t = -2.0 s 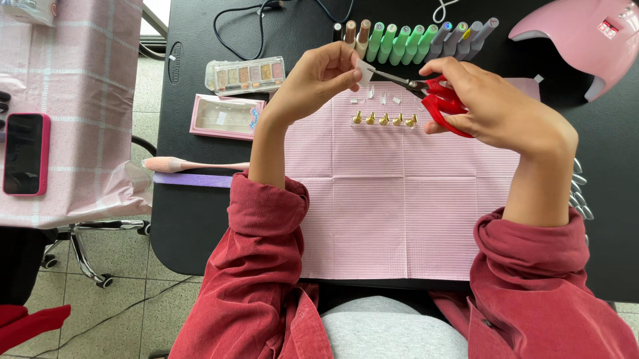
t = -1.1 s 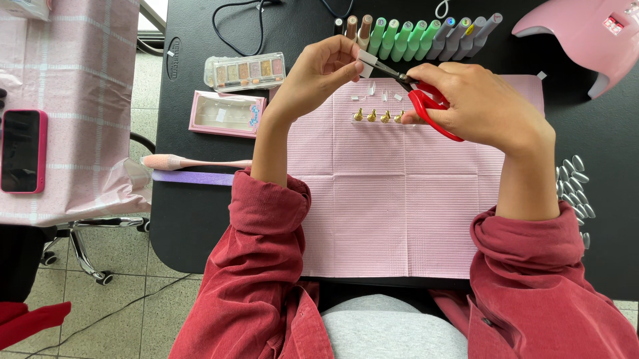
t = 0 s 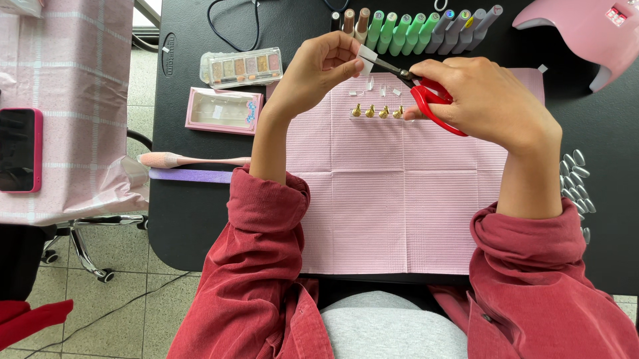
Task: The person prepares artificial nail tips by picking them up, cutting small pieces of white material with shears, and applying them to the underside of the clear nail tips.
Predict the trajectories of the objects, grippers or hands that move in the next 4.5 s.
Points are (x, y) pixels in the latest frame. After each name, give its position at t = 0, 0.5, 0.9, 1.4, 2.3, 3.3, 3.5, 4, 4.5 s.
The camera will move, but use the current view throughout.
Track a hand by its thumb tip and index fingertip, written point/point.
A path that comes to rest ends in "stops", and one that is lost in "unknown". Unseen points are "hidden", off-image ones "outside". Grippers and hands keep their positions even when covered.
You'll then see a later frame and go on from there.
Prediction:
red-handled scissors: (417, 82) (418, 83) (418, 86) (423, 81) (428, 81) (441, 84) (445, 86) (454, 91) (471, 80)
white adhesive sheet: (365, 60) (366, 63) (367, 66) (371, 66) (382, 46) (392, 60) (395, 63) (396, 70) (377, 70)
left hand: (364, 63)/(362, 61) (364, 65)/(361, 63) (365, 68)/(363, 60) (365, 65)/(372, 60) (381, 53)/(377, 55) (390, 64)/(387, 66) (393, 67)/(389, 69) (396, 73)/(392, 74) (376, 74)/(372, 77)
right hand: (417, 103)/(415, 80) (406, 112)/(418, 84) (434, 98)/(425, 83) (434, 105)/(420, 82) (412, 133)/(425, 67) (426, 146)/(438, 73) (430, 148)/(444, 74) (442, 155)/(451, 84) (451, 117)/(464, 71)

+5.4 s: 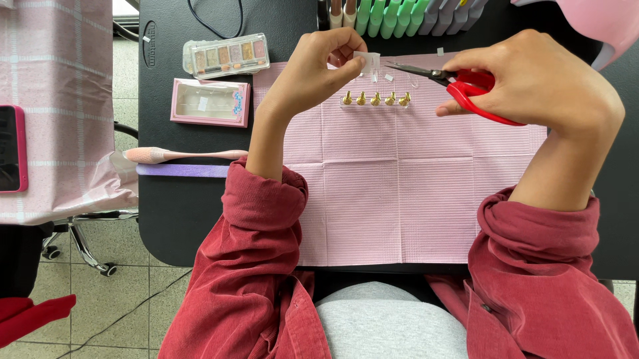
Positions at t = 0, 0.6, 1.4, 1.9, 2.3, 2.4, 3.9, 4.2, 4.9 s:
red-handled scissors: (449, 81) (442, 81) (449, 66) (448, 64) (462, 49) (476, 49) (289, 58) (279, 42) (279, 42)
white adhesive sheet: (367, 63) (372, 70) (378, 48) (376, 45) (386, 20) (399, 24) (234, 18) stops
small white adhesive strip: hidden hidden hidden hidden (389, 76) (382, 68) (269, 33) (280, 32) (417, 60)
left hand: (359, 61)/(361, 67) (369, 70)/(368, 78) (380, 63)/(376, 25) (380, 57)/(374, 14) (381, 80)/(375, 38) (379, 70)/(369, 34) (265, 43)/(254, 18) (272, 40)/(259, 16) (381, 67)/(381, 42)
right hand: (440, 116)/(448, 77) (432, 113)/(437, 76) (435, 101)/(453, 63) (432, 98)/(455, 68) (443, 88)/(458, 45) (458, 86)/(478, 38) (283, 56)/(301, 48) (291, 51)/(292, 51) (417, 65)/(417, 65)

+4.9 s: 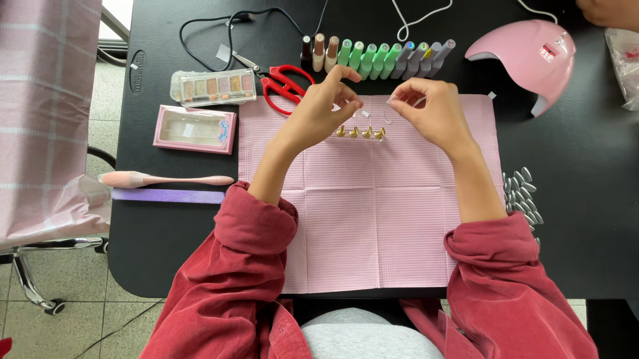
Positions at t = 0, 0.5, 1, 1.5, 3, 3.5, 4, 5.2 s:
small white adhesive strip: (390, 101) (396, 91) (396, 87) (373, 90) (377, 95) (376, 96) (369, 97) (367, 100)
left hand: (359, 105)/(359, 84) (360, 101)/(363, 92) (376, 116)/(376, 95) (369, 108)/(371, 78) (373, 106)/(381, 90) (373, 101)/(375, 91) (364, 96)/(369, 99) (362, 98)/(369, 104)
right hand: (390, 104)/(390, 105) (379, 103)/(397, 93) (364, 98)/(392, 88) (379, 86)/(376, 85) (374, 93)/(380, 92) (380, 95)/(381, 104) (369, 99)/(372, 100) (365, 98)/(371, 101)

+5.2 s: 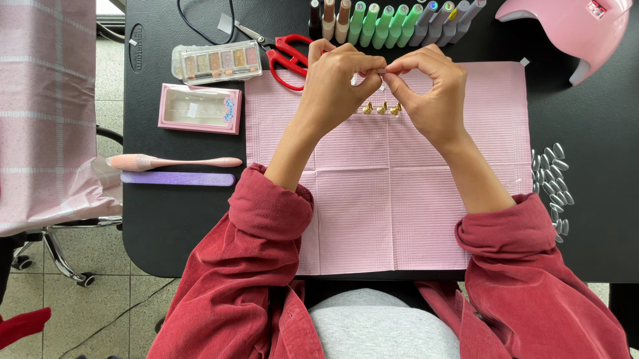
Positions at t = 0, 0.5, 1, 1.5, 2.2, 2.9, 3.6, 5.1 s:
red-handled scissors: (272, 49) (272, 49) (272, 49) (270, 46) (262, 46) (292, 35) (306, 59) (324, 159)
white adhesive sheet: (226, 24) (226, 24) (226, 24) (226, 24) (220, 22) (237, 20) (258, 17) (314, 63)
small white adhesive strip: (382, 73) (389, 69) (404, 63) (387, 71) (385, 80) stops
left hand: (376, 71)/(384, 78) (382, 73)/(393, 73) (342, 61)/(350, 56) (295, 89)/(302, 59) (302, 78)/(303, 68) (240, 3)/outside (264, 18)/(263, 12) (303, 52)/(313, 49)
right hand: (380, 71)/(387, 73) (393, 68)/(392, 68) (409, 60)/(409, 61) (395, 72)/(388, 68) (309, 90)/(301, 66) (348, 44)/(354, 35) (386, 36)/(365, 58) (399, 178)/(341, 164)

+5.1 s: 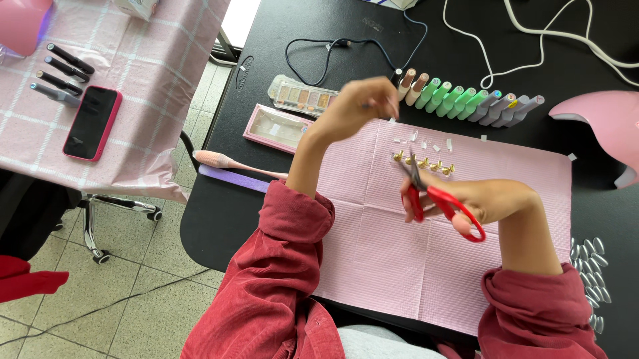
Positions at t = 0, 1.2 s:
white adhesive sheet: (391, 119) (339, 106)
left hand: (384, 108)/(396, 108) (332, 108)/(342, 108)
right hand: (462, 224)/(400, 204) (436, 222)/(401, 193)

